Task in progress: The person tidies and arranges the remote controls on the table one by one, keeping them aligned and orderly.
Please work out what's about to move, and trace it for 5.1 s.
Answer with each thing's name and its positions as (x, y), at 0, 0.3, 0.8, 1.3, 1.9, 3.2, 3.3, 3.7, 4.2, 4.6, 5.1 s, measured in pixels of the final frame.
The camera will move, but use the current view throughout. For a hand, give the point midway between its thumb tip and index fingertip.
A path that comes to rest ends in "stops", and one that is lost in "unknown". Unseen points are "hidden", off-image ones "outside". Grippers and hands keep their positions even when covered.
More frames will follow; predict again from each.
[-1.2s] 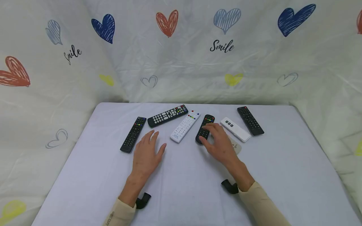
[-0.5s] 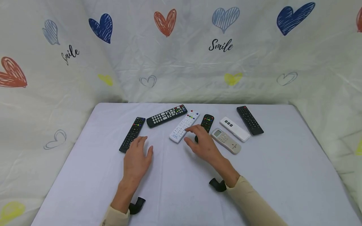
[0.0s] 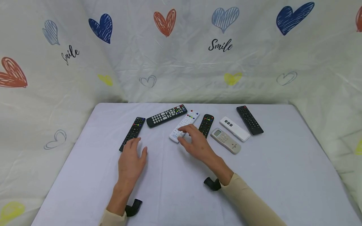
left hand: (147, 144) (143, 144) (135, 145) (132, 147) (130, 149) (132, 148) (132, 148) (133, 148) (134, 149) (134, 150) (135, 153)
right hand: (183, 134) (180, 135) (174, 136) (172, 136) (170, 136) (164, 134) (164, 134) (163, 134) (161, 135) stops

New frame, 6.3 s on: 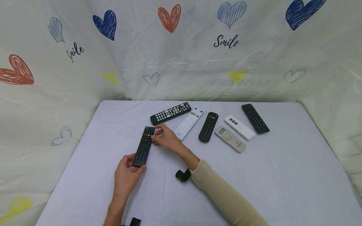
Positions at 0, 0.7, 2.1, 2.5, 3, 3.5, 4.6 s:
slim black remote with dark buttons: (144, 146) (142, 148) (138, 149) (135, 150) (133, 149) stops
left hand: (145, 161) (143, 163) (137, 165) (134, 165) (132, 165) stops
right hand: (157, 132) (154, 132) (150, 134) (147, 134) (146, 133) stops

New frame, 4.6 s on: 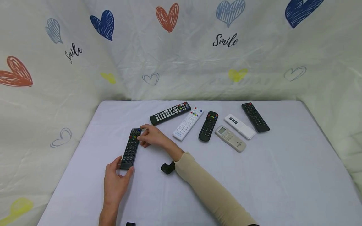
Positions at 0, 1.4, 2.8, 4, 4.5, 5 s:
left hand: (130, 164) (146, 148) (159, 139) (159, 132) (160, 129) (160, 127)
right hand: (143, 133) (161, 120) (179, 112) (186, 110) stops

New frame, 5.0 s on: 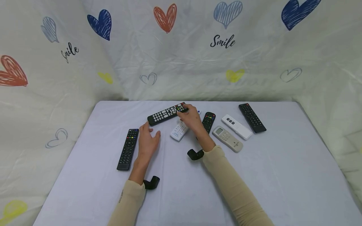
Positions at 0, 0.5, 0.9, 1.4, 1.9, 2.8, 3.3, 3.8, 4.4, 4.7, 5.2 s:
black remote with white buttons: (168, 114) (168, 113) (168, 115) (167, 117) (167, 118) (167, 120) (165, 123) (162, 127) (159, 131) (158, 133) (155, 136)
left hand: (158, 127) (158, 124) (155, 125) (157, 127) (157, 128) (160, 135) (162, 139) (161, 144) (159, 149) (158, 151) (155, 154)
right hand: (185, 108) (186, 108) (185, 108) (186, 108) (186, 108) (185, 104) (181, 107) (176, 109) (172, 112) (170, 114) (167, 117)

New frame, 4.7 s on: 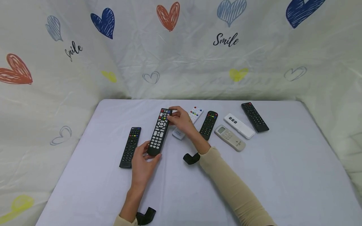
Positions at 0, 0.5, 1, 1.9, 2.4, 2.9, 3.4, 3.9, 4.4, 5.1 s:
black remote with white buttons: (160, 132) (157, 135) (154, 137) (150, 143) stops
left hand: (160, 149) (157, 153) (154, 154) (152, 160) (152, 160) (151, 161) (150, 162) (149, 160) (149, 160) (149, 155)
right hand: (173, 113) (169, 116) (166, 119) (161, 124) stops

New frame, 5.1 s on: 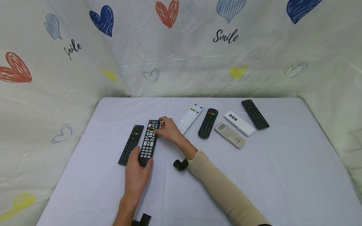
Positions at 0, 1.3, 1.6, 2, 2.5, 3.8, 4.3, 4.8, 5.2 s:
left hand: (149, 153) (152, 149) (161, 146) (174, 145) (178, 142) (180, 135) stops
right hand: (161, 125) (167, 119) (174, 116) (186, 113) (194, 111) (205, 109) stops

